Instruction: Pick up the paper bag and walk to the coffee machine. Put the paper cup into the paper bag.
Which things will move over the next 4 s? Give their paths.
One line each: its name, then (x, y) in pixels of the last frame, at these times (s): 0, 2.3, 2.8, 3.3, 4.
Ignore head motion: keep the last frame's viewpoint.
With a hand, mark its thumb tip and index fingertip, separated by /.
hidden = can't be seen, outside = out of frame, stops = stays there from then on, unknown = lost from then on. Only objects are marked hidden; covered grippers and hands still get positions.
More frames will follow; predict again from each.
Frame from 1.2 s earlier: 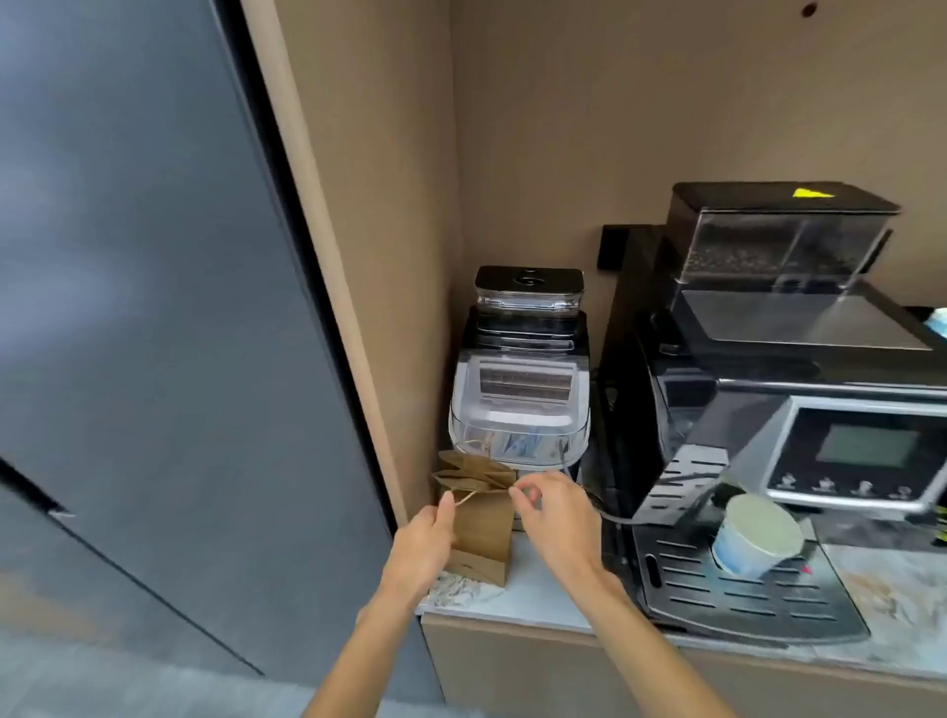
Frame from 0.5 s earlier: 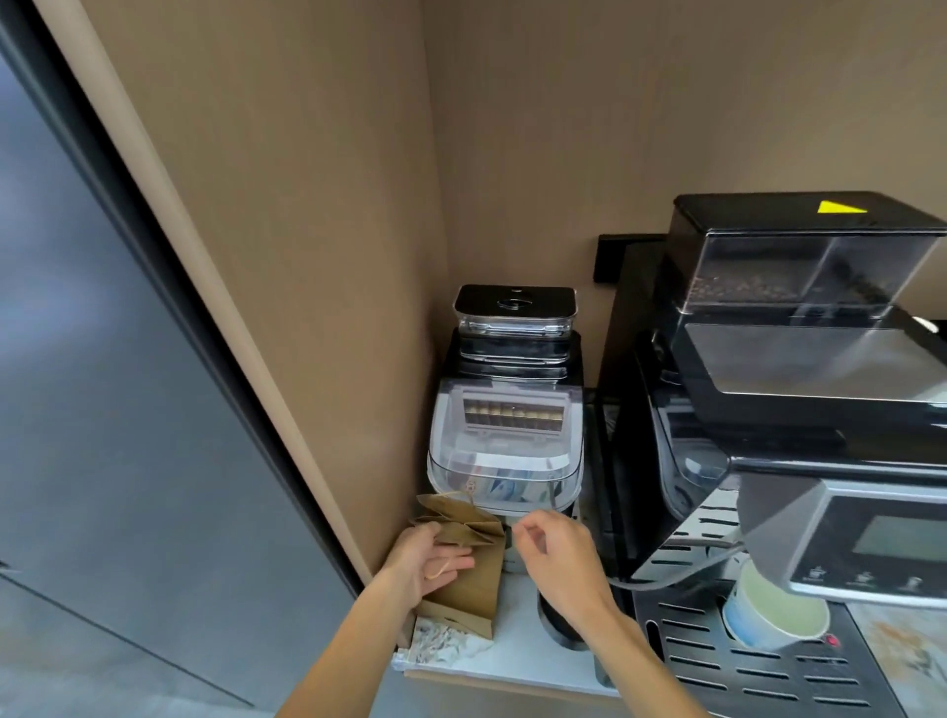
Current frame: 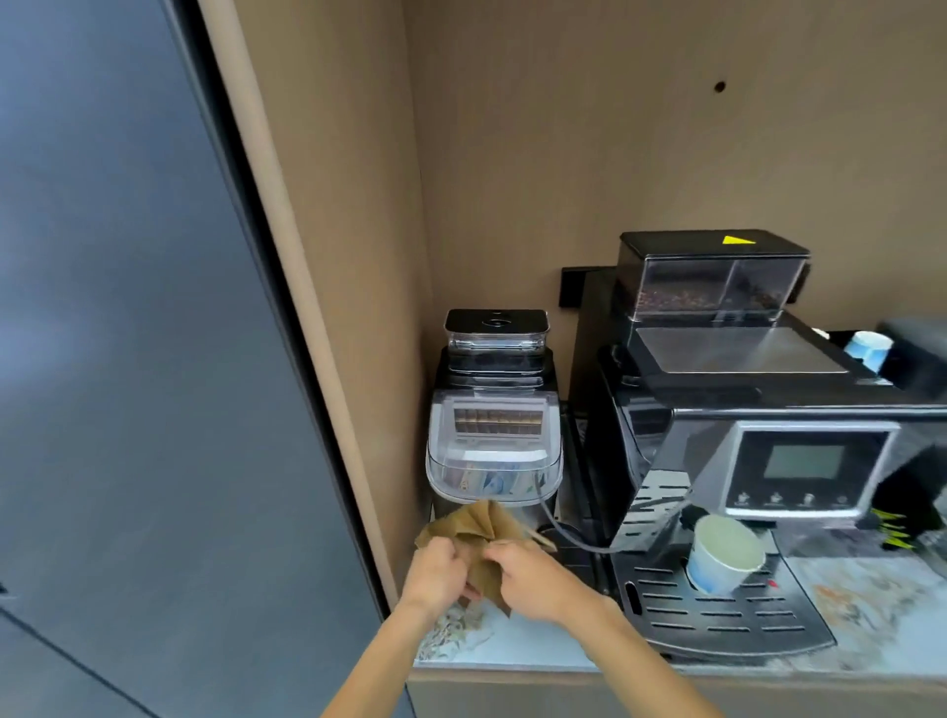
brown paper bag: (482, 551) outside outside outside (933, 523)
left hand: (461, 556)/(472, 584) outside outside (936, 578)/(909, 542) (926, 534)/(874, 480)
right hand: (513, 573)/(484, 577) outside outside/(939, 701) outside/(918, 564) outside/(934, 488)

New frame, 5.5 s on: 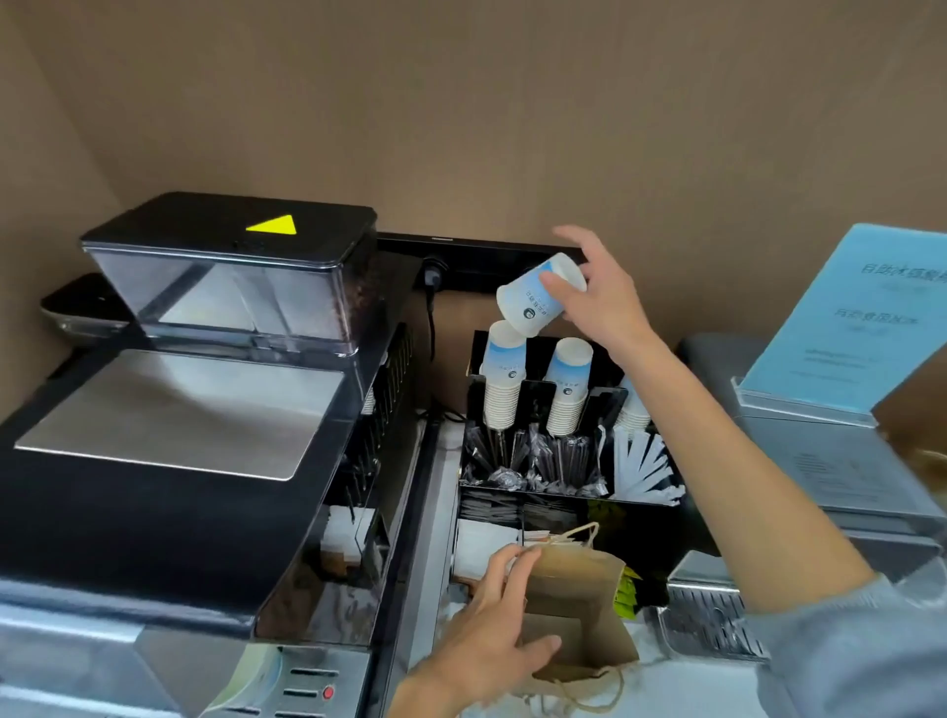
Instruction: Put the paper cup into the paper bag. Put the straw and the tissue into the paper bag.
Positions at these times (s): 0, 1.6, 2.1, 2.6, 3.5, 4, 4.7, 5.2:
brown paper bag: (570, 619) (579, 621) (598, 652) (573, 632) (579, 622) (576, 628) (571, 640) (575, 639)
blue and white paper cup: (539, 293) (561, 632) (555, 638) (550, 644) stops
wrapped straw: hidden hidden hidden hidden (506, 464) (587, 408) hidden hidden
left hand: (560, 638)/(542, 547) (569, 668)/(550, 547) (581, 686)/(572, 572) (564, 662)/(554, 554) (571, 651)/(556, 549) (568, 658)/(557, 554) (570, 663)/(553, 551) (558, 677)/(562, 562)
right hand: (544, 274)/(550, 239) (586, 675)/(557, 600) unknown

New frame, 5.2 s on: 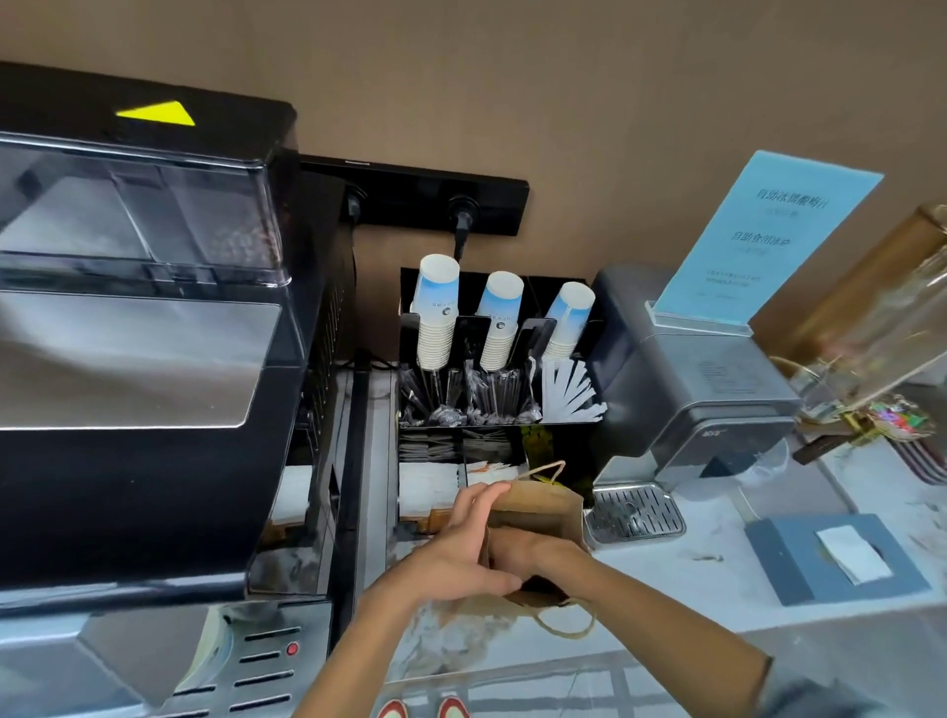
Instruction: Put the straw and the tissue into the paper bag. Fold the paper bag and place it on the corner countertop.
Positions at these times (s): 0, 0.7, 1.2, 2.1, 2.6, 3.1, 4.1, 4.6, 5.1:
brown paper bag: (533, 545) (538, 553) (594, 547) (656, 542) (647, 544) (635, 534) (624, 534) (601, 538) (589, 537)
white tissue: (854, 552) (854, 552) (854, 552) (851, 553) (825, 510) (642, 542) (604, 545) (604, 545) hidden
left hand: (521, 579)/(514, 482) (523, 585)/(516, 488) (589, 580)/(566, 493) (639, 565)/(621, 487) (640, 572)/(618, 487) (637, 576)/(601, 480) (609, 554)/(592, 480) (583, 610)/(558, 555) (548, 565)/(552, 546)
right hand: (493, 575)/(486, 550) (572, 513)/(543, 498) (705, 549)/(702, 562) (858, 558)/(867, 554) (817, 517)/(796, 499) (638, 525)/(609, 498) (685, 506)/(663, 511) (647, 586)/(616, 551) (617, 553)/(611, 537)

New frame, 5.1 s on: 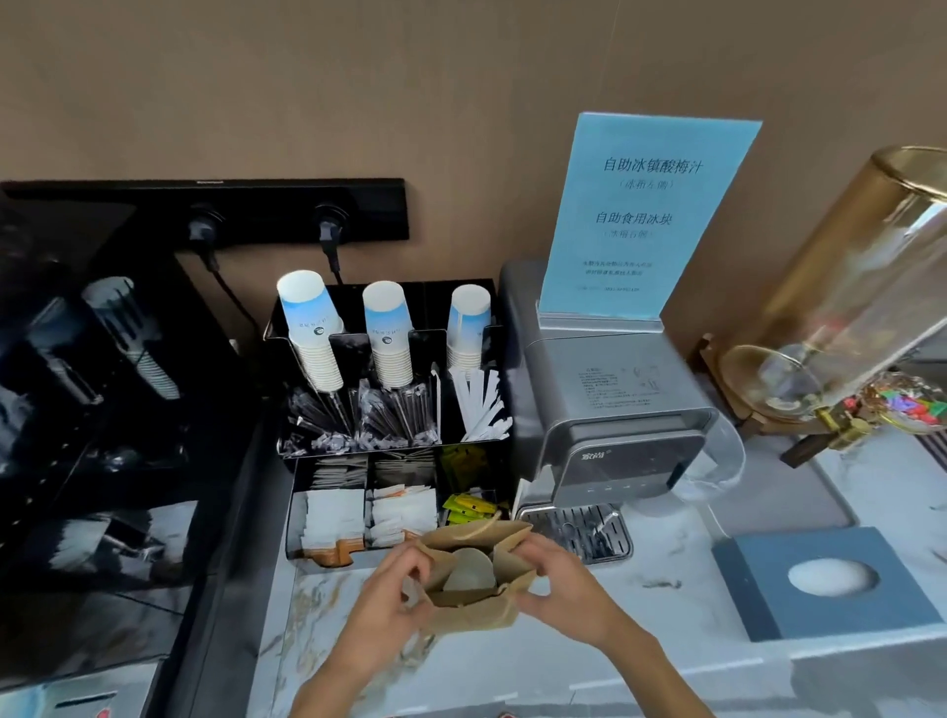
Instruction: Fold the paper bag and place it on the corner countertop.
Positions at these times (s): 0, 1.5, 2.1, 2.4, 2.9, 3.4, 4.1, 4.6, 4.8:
brown paper bag: (473, 577) (458, 606) (608, 643) outside outside outside outside outside outside
left hand: (429, 610)/(425, 589) (437, 587)/(436, 571) (578, 601)/(589, 595) (791, 657)/(809, 665) outside outside outside outside outside
right hand: (504, 595)/(498, 577) (490, 611)/(489, 604) (649, 647)/(659, 654) outside outside outside outside outside outside

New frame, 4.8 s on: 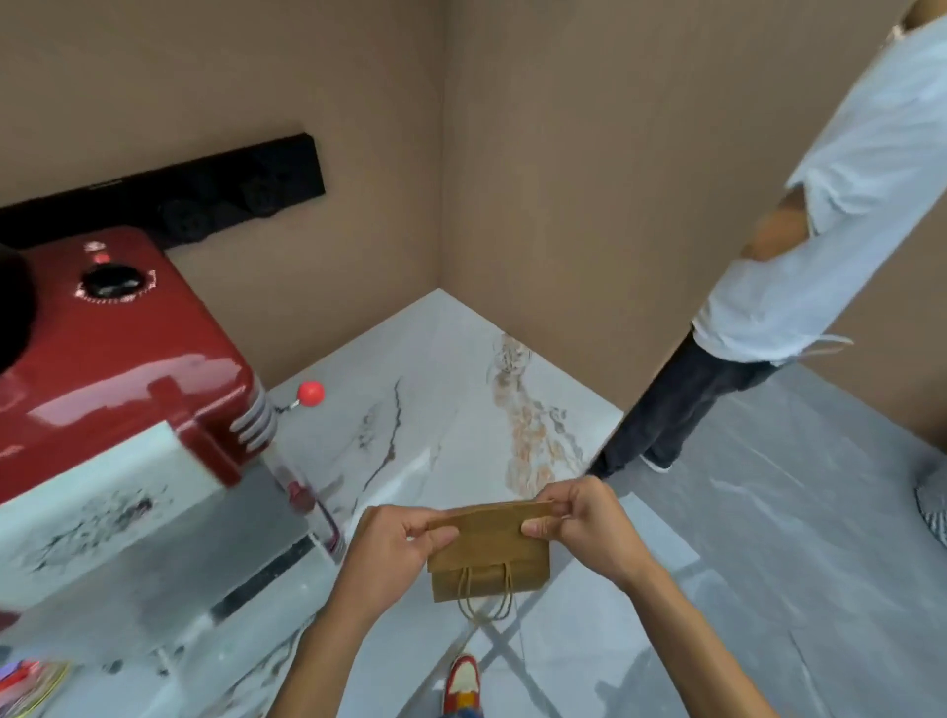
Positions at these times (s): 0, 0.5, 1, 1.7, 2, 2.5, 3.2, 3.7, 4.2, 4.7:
brown paper bag: (490, 551) (473, 432) (469, 400) (468, 403) (469, 400) (469, 405) (468, 405) (471, 404) (469, 405) (467, 414)
left hand: (451, 532)/(461, 524) (451, 430)/(457, 421) (456, 400)/(464, 388) (454, 385)/(449, 382) (445, 393)/(446, 384) (439, 409)/(450, 389) (437, 423)/(445, 385) (454, 410)/(462, 395) (452, 383)/(450, 381) (460, 416)/(457, 399)
right hand: (522, 528)/(533, 534) (504, 406)/(509, 411) (480, 370)/(485, 371) (463, 376)/(456, 381) (474, 371)/(498, 360) (473, 371)/(490, 366) (480, 371)/(476, 375) (466, 375)/(456, 381) (474, 384)/(467, 386) (478, 392)/(449, 385)

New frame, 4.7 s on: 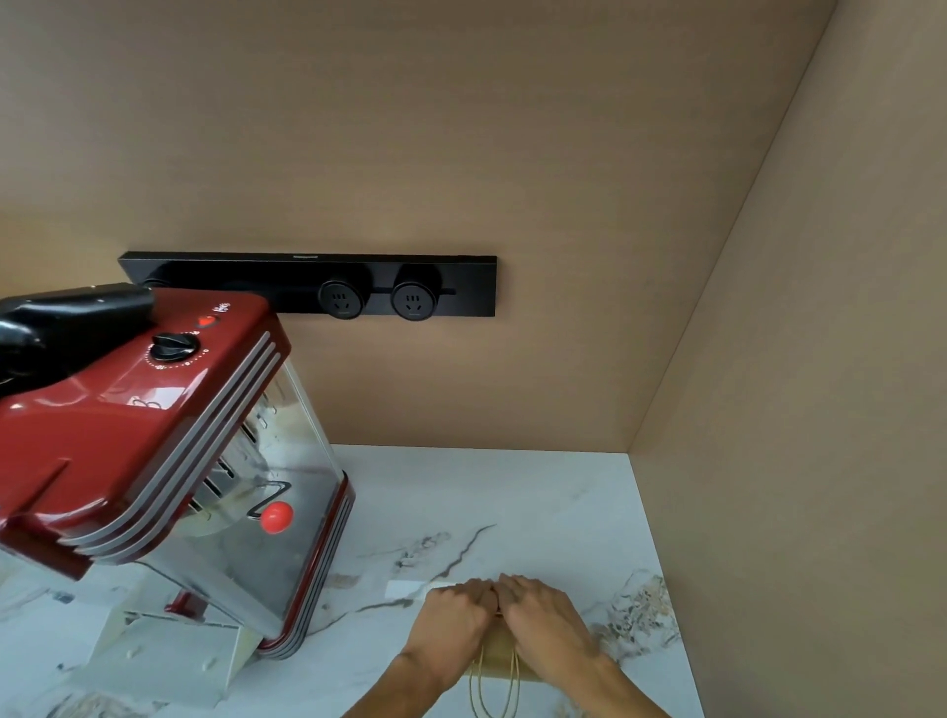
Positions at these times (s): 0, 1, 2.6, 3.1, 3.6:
brown paper bag: (499, 645) (502, 634) hidden hidden (499, 606)
left hand: (475, 645)/(488, 620) (452, 666)/(467, 643) unknown
right hand: (523, 635)/(499, 592) (534, 661)/(522, 638) unknown

